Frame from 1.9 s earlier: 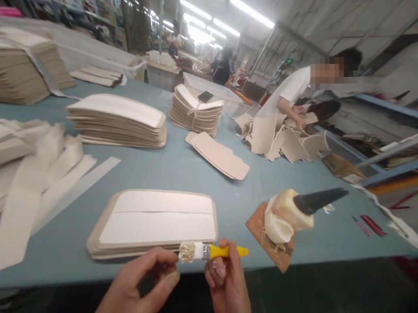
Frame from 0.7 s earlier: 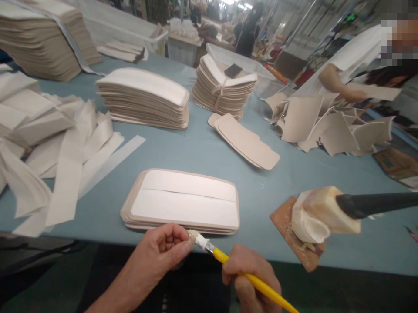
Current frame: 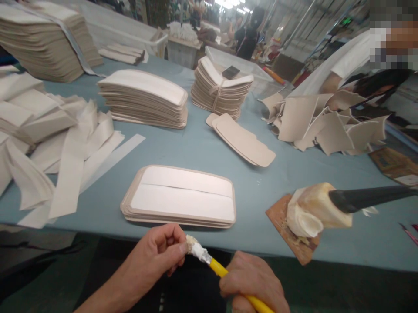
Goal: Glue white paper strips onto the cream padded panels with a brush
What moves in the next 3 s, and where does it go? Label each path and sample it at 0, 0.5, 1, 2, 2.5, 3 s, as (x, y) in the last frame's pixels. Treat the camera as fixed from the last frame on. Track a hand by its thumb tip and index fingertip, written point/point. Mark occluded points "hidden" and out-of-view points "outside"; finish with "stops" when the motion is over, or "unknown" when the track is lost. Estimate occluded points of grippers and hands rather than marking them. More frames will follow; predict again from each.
yellow-handled glue brush: (226, 276) (219, 289) (241, 266) (231, 264) (216, 269) (198, 276)
left hand: (192, 243)/(181, 254) (151, 238)/(152, 247) (175, 246)/(161, 276) (179, 249)/(173, 263) (139, 236)/(134, 249) (163, 252)/(167, 255)
right hand: (231, 300)/(216, 295) outside/(213, 310) (261, 267)/(238, 268) (236, 265)/(219, 268) unknown

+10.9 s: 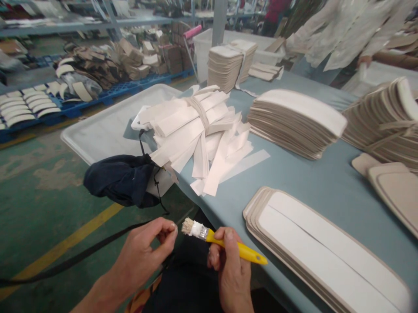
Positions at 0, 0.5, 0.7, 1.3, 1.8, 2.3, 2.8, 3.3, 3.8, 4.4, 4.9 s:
yellow-handled glue brush: (223, 242) (226, 248) (226, 249) (224, 245) (223, 247) (218, 250) (229, 241) (225, 241) (230, 255) (227, 252) (222, 253)
left hand: (173, 230)/(175, 235) (186, 233)/(185, 231) (191, 231)/(186, 233) (192, 226)/(183, 237) (191, 225)/(188, 235) (192, 227)/(184, 238) (173, 225)/(171, 226) (183, 234)/(184, 234) (171, 225)/(168, 232) (183, 232)/(190, 233) (179, 230)/(183, 238)
right hand: (229, 230)/(213, 240) (228, 236)/(212, 242) (226, 237)/(213, 243) (227, 233)/(213, 241) (223, 235)/(210, 243) (213, 241)/(202, 251) (240, 231)/(224, 236) (235, 231)/(220, 238) (233, 240)/(217, 249) (225, 240)/(212, 248) (218, 238)/(205, 248)

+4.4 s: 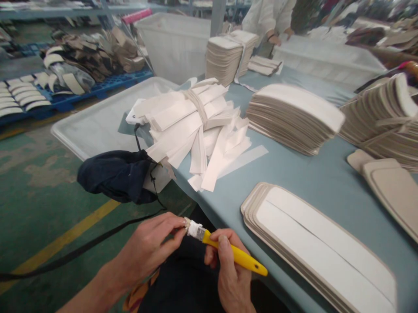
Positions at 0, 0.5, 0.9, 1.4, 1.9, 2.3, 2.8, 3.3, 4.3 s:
yellow-handled glue brush: (224, 247) (219, 248) (237, 247) (215, 243) (215, 247) (211, 246) (205, 249) (190, 257) (174, 236)
left hand: (180, 228)/(187, 229) (176, 225)/(180, 233) (160, 208)/(160, 211) (161, 214)/(159, 228) (171, 219)/(164, 237) (172, 221)/(168, 230) (174, 223)/(171, 231) (167, 227)/(166, 230) (137, 230)/(140, 236)
right hand: (223, 234)/(209, 243) (215, 233)/(203, 243) (242, 235)/(225, 241) (217, 240)/(209, 245) (211, 244)/(206, 245) (204, 247)/(199, 249) (198, 251)/(190, 252) (186, 256)/(174, 256) (166, 237)/(163, 237)

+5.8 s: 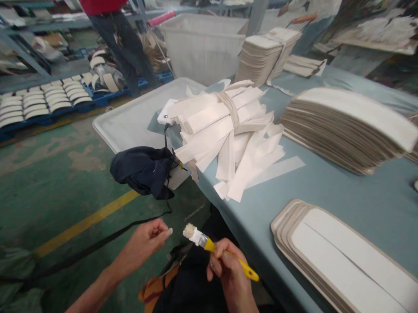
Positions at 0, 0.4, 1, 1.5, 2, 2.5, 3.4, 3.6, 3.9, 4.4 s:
yellow-handled glue brush: (219, 251) (221, 248) (218, 249) (217, 248) (218, 246) (217, 245) (214, 251) (207, 258) (221, 255) (218, 256)
left hand: (172, 231)/(165, 239) (178, 229)/(173, 235) (174, 226)/(169, 245) (172, 228)/(172, 229) (166, 235)/(158, 242) (174, 234)/(169, 247) (179, 244)/(178, 247) (176, 241)/(173, 243) (172, 233)/(170, 236) (183, 251)/(178, 252)
right hand: (223, 251)/(213, 260) (225, 246)/(218, 256) (218, 247)/(210, 254) (215, 245)/(209, 251) (216, 244)/(211, 249) (219, 244)/(214, 249) (211, 252)/(202, 258) (205, 259)/(197, 265) (224, 256)/(214, 264) (219, 256)/(210, 263)

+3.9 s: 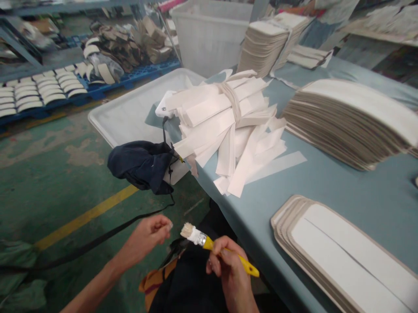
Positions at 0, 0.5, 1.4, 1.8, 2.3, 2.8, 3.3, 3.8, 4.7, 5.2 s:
yellow-handled glue brush: (219, 250) (216, 250) (217, 254) (208, 264) (206, 264) (205, 265) (216, 261) (219, 258) (217, 259) (216, 260)
left hand: (170, 228)/(167, 231) (181, 246)/(176, 247) (163, 235)/(159, 240) (175, 246)/(172, 246) (178, 244)/(170, 248) (176, 244)/(170, 248) (165, 230)/(158, 235) (179, 243)/(178, 246) (184, 241)/(183, 242) (181, 239)/(181, 243)
right hand: (222, 251)/(212, 258) (217, 251)/(208, 258) (213, 257)/(204, 267) (206, 267)/(195, 274) (205, 268)/(191, 271) (203, 268)/(190, 276) (212, 265)/(203, 275) (217, 258)/(208, 258) (212, 262)/(204, 262) (209, 261)/(201, 262)

